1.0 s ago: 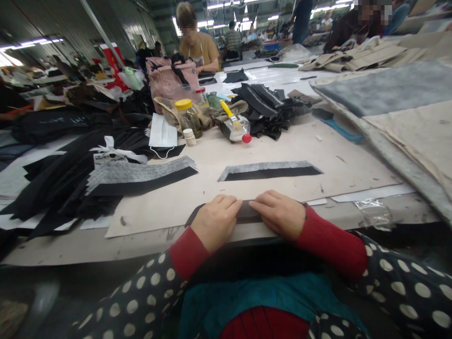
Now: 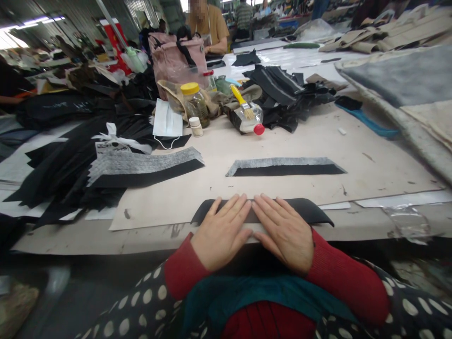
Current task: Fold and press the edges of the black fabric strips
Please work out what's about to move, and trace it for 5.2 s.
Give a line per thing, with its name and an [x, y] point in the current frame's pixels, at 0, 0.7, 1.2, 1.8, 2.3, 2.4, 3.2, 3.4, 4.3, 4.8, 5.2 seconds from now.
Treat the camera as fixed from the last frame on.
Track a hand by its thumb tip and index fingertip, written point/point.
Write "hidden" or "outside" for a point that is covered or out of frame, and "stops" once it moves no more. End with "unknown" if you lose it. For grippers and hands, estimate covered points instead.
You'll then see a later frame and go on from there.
folded black fabric strip: [253, 211] [252, 215] [254, 212] [258, 212] [261, 207] [265, 207] [279, 231] [278, 223] [280, 85] stops
left hand: [250, 231]/[253, 206] [237, 230]/[241, 201] [231, 230]/[231, 200] [258, 244]/[258, 209] [235, 215]/[234, 208] [252, 215]/[252, 201] [279, 236]/[270, 240] [255, 227]/[251, 231] [234, 166]/[240, 164] [210, 164]/[213, 161] [190, 171]/[193, 173]
right hand: [256, 230]/[251, 206] [269, 231]/[266, 199] [282, 228]/[280, 195] [271, 232]/[262, 209] [308, 212]/[298, 194] [303, 210]/[295, 190] [320, 242]/[312, 241] [349, 235]/[337, 237] [317, 53]/[317, 56] [261, 128]/[262, 135] [217, 173]/[220, 177]

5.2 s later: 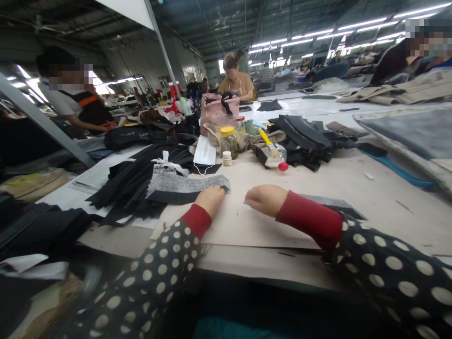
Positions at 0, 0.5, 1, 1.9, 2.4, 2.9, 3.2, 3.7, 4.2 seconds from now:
black fabric strip with grey interfacing: [188, 189] [187, 189] [185, 189] [181, 194] [107, 171] [142, 187] [247, 229] [268, 228] [299, 213]
left hand: [221, 195]/[223, 198] [217, 193]/[222, 192] [214, 188]/[219, 189] [198, 181]/[201, 177] [78, 158]/[68, 154] [144, 169]/[133, 154] [292, 253]/[293, 235] [291, 228]/[297, 203] [260, 217]/[269, 201]
right hand: [247, 201]/[249, 205] [220, 209]/[220, 208] [215, 204]/[219, 197] [209, 202]/[213, 197] [199, 209]/[199, 201] [214, 197]/[209, 202] [291, 196]/[279, 218] [299, 198]/[284, 216] [332, 217]/[331, 215]

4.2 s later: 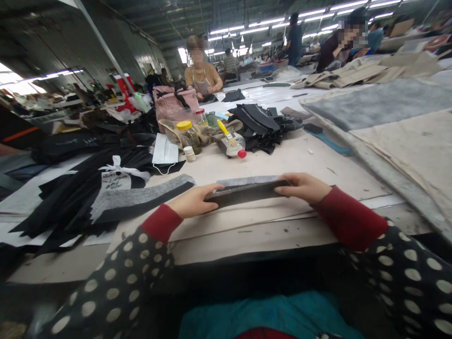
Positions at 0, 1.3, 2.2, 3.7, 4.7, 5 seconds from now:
black fabric strip with grey interfacing: [247, 194] [260, 179] [259, 183] [254, 185] [248, 185] [247, 185]
left hand: [218, 205]/[226, 188] [213, 185]/[215, 178] [214, 189]/[217, 182] [214, 189]/[223, 191] [287, 185]/[291, 187] [286, 185]/[294, 188]
right hand: [275, 191]/[276, 190] [288, 173]/[290, 175] [285, 179]/[289, 182] [286, 182]/[289, 175] [305, 181]/[298, 178] [305, 182]/[297, 180]

